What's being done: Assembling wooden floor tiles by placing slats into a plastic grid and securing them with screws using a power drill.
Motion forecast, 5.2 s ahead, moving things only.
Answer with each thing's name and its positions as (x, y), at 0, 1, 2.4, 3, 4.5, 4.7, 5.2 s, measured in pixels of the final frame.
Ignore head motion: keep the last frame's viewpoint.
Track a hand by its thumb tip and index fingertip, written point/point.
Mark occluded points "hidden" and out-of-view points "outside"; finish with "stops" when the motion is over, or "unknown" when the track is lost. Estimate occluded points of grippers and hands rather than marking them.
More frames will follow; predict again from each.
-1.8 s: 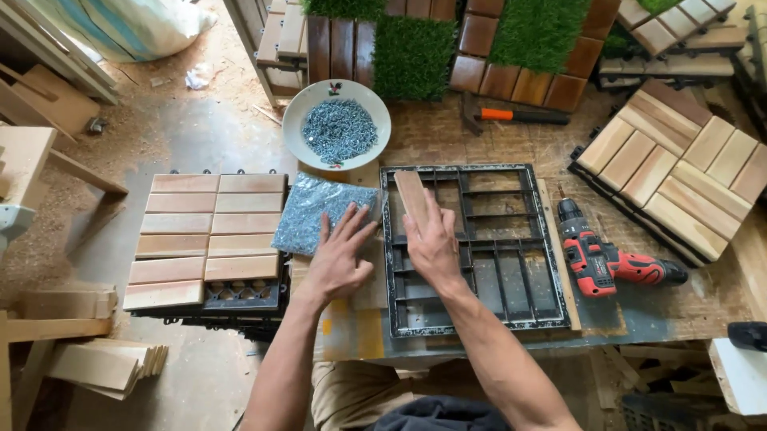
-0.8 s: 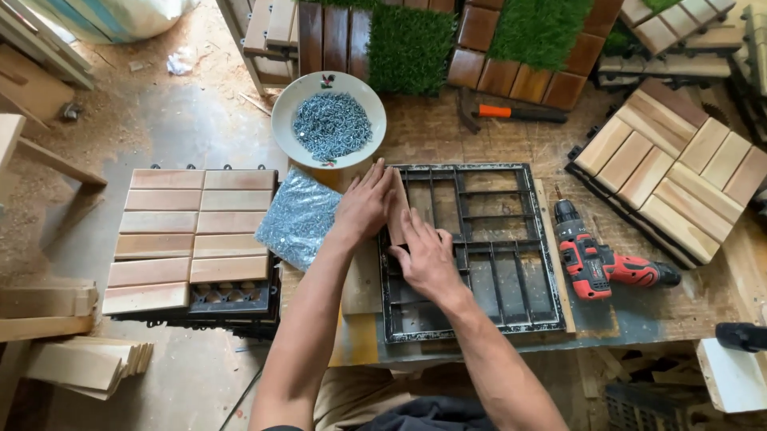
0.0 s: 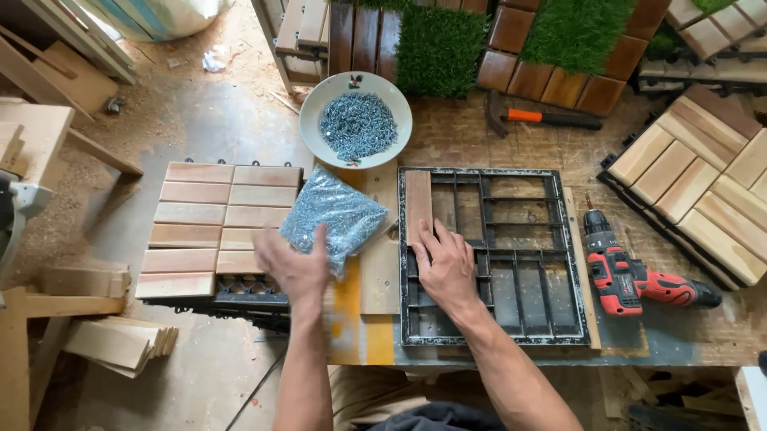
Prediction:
light tan wooden slat: (246, 262) (246, 262) (245, 261) (224, 259) (445, 207) (444, 208) (425, 208)
left hand: (329, 228)/(269, 224) (302, 206)/(288, 196) (215, 270)/(172, 265) (220, 273)/(187, 258) (451, 188)/(447, 167) (445, 203)/(445, 179) (407, 280)/(413, 264)
right hand: (415, 246)/(421, 224) (342, 250)/(358, 217) (263, 280)/(264, 256) (245, 272)/(252, 269) (434, 240)/(446, 213) (441, 242)/(445, 214) (410, 238)/(410, 214)

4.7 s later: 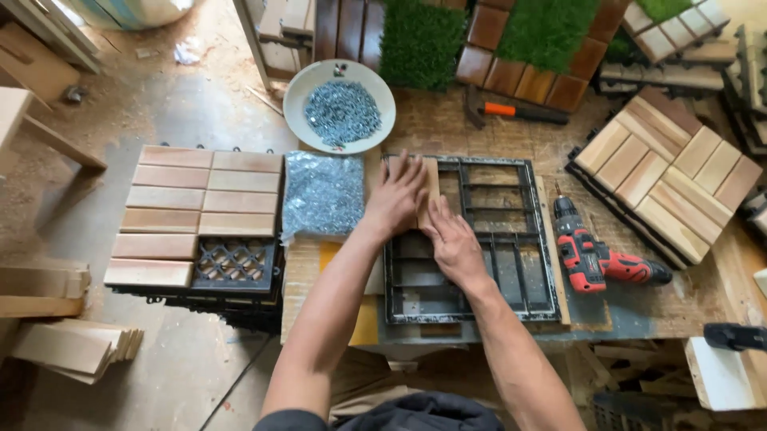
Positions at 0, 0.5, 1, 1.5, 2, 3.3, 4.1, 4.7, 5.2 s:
red-streaked wooden slat: (149, 273) (149, 273) (153, 274) (161, 274) (146, 300) (453, 192) stops
peach wooden slat: (236, 224) (236, 224) (236, 224) (236, 224) (236, 224) (236, 224) (236, 224) (232, 255) (220, 249)
black plastic lattice tile base: (199, 221) (199, 221) (199, 221) (209, 235) (202, 257) (202, 249) stops
left hand: (427, 191)/(426, 168) (392, 264)/(398, 249) (145, 266)/(113, 260) (141, 265)/(120, 271) (129, 294)/(108, 296) (449, 180)/(452, 156) (454, 184)/(448, 161) (180, 271)/(169, 261) (204, 257)/(175, 249)
right hand: (425, 227)/(428, 200) (394, 222)/(395, 200) (185, 328)/(173, 278) (230, 307)/(215, 269) (199, 339)/(184, 298) (441, 225)/(454, 204) (450, 229)/(455, 212) (251, 283)/(245, 262) (244, 259)/(243, 252)

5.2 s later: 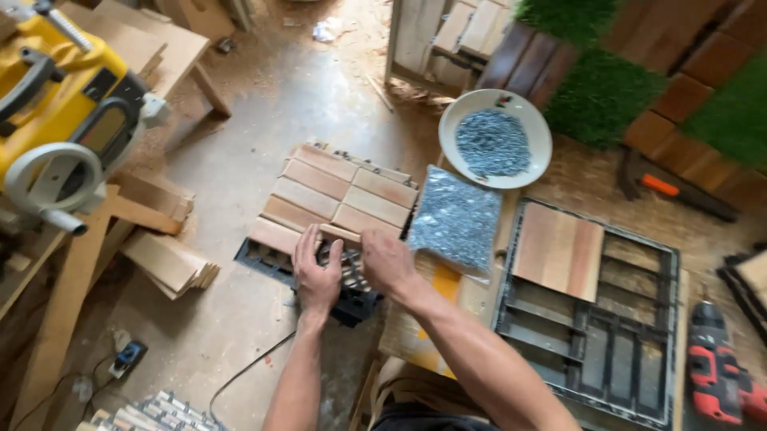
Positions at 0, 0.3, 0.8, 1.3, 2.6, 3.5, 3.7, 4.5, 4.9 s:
peach wooden slat: (348, 236) (477, 265) (628, 303) (638, 303) stops
pale yellow wooden slat: (366, 223) (366, 223) (366, 223) (366, 223) (369, 224) (397, 226) (492, 237) (657, 279) (641, 275)
left hand: (339, 241)/(317, 226) (480, 244)/(471, 216) (620, 305)/(610, 286) (616, 314)/(618, 282) (366, 242)/(371, 203) (388, 222)/(383, 202) (479, 225)/(469, 196) (634, 291)/(637, 264) (614, 326)/(617, 280)
right hand: (367, 253)/(367, 246) (465, 303)/(497, 253) (656, 321)/(649, 302) (645, 317)/(656, 301) (375, 252)/(377, 224) (418, 251)/(421, 218) (500, 269)/(523, 236) (622, 297)/(659, 269) (633, 293)/(665, 262)

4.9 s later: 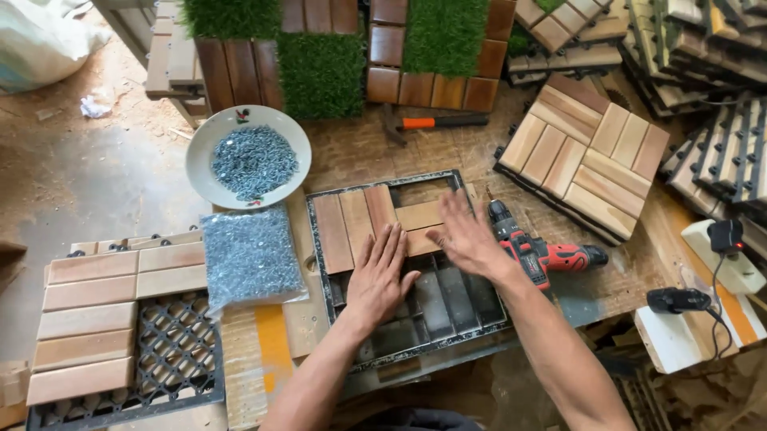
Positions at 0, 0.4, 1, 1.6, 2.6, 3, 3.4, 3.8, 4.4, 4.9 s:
brownish wooden slat: (171, 281) (171, 281) (161, 285) (176, 276) (414, 195) (419, 192) (414, 193) (424, 191) stops
beige wooden slat: (171, 256) (171, 256) (171, 256) (171, 256) (171, 256) (171, 256) (171, 256) (171, 256) (175, 256) (140, 253)
left hand: (422, 275)/(405, 233) (410, 292)/(398, 252) (178, 305)/(134, 271) (169, 292)/(156, 265) (406, 200)/(391, 180) (416, 203)/(400, 178) (411, 217)/(402, 189) (344, 278)/(343, 258) (177, 273)/(164, 248) (138, 264)/(125, 248)
right hand: (425, 236)/(437, 195) (413, 220)/(425, 188) (177, 303)/(151, 267) (204, 291)/(198, 255) (433, 205)/(421, 181) (423, 211)/(425, 182) (410, 221)/(424, 178) (346, 231)/(355, 192) (205, 265)/(209, 250) (161, 268)/(162, 249)

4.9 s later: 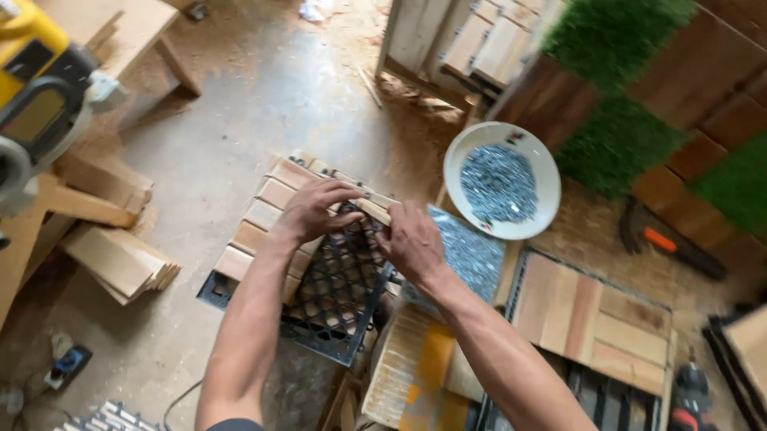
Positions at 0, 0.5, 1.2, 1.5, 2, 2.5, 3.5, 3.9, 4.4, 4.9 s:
beige wooden slat: (374, 211) (557, 363) (557, 375) (550, 373) stops
pale pink wooden slat: (236, 265) (236, 265) (236, 265) (236, 265) (261, 269) (259, 280) (549, 408) (555, 407) (518, 393) (549, 405)
golden-brown wooden slat: (251, 238) (251, 238) (251, 238) (251, 238) (251, 238) (251, 238) (251, 238) (251, 238) (251, 238) (273, 246)
left hand: (362, 216)/(364, 198) (526, 360)/(529, 337) (551, 414)/(545, 356) (548, 414)/(546, 360) (250, 286)/(222, 266) (233, 284)/(210, 272) outside/(544, 402) outside/(555, 394) (514, 428)/(518, 388) (256, 250)/(226, 230)
right hand: (382, 234)/(392, 219) (581, 384)/(593, 338) (542, 396)/(592, 368) (538, 387)/(582, 359) (354, 378)/(363, 332) (269, 343)/(292, 291) outside/(586, 422) outside/(587, 419) (533, 389)/(558, 353) (328, 351)/(332, 307)

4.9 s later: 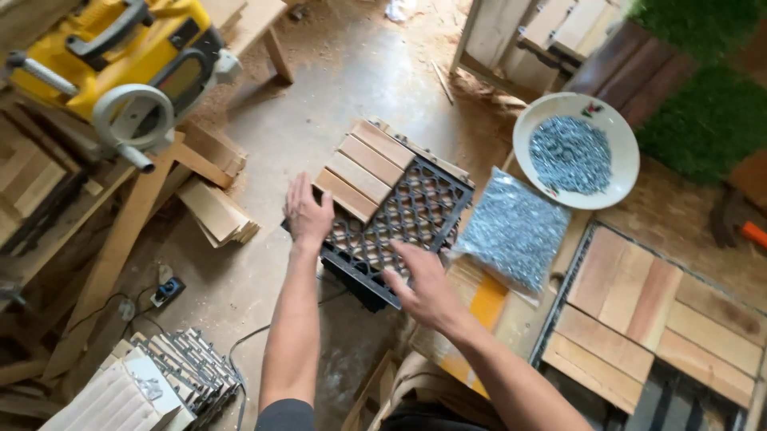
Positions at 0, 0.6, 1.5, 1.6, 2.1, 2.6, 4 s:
golden-brown wooden slat: (345, 195) (364, 224) (618, 414) (619, 413) (620, 408) (628, 405) (628, 405)
whitish wooden slat: (358, 177) (358, 177) (358, 177) (358, 177) (358, 177) (358, 177) (476, 261)
left hand: (332, 194)/(310, 174) (350, 226)/(326, 195) outside/(588, 390) outside/(591, 389) outside/(593, 380) (422, 244)/(414, 222) (456, 253)/(450, 217)
right hand: (384, 277)/(392, 242) (393, 236)/(399, 231) outside/(626, 417) outside/(632, 420) (590, 407)/(636, 373) (507, 347)/(538, 300) (514, 288)/(510, 270)

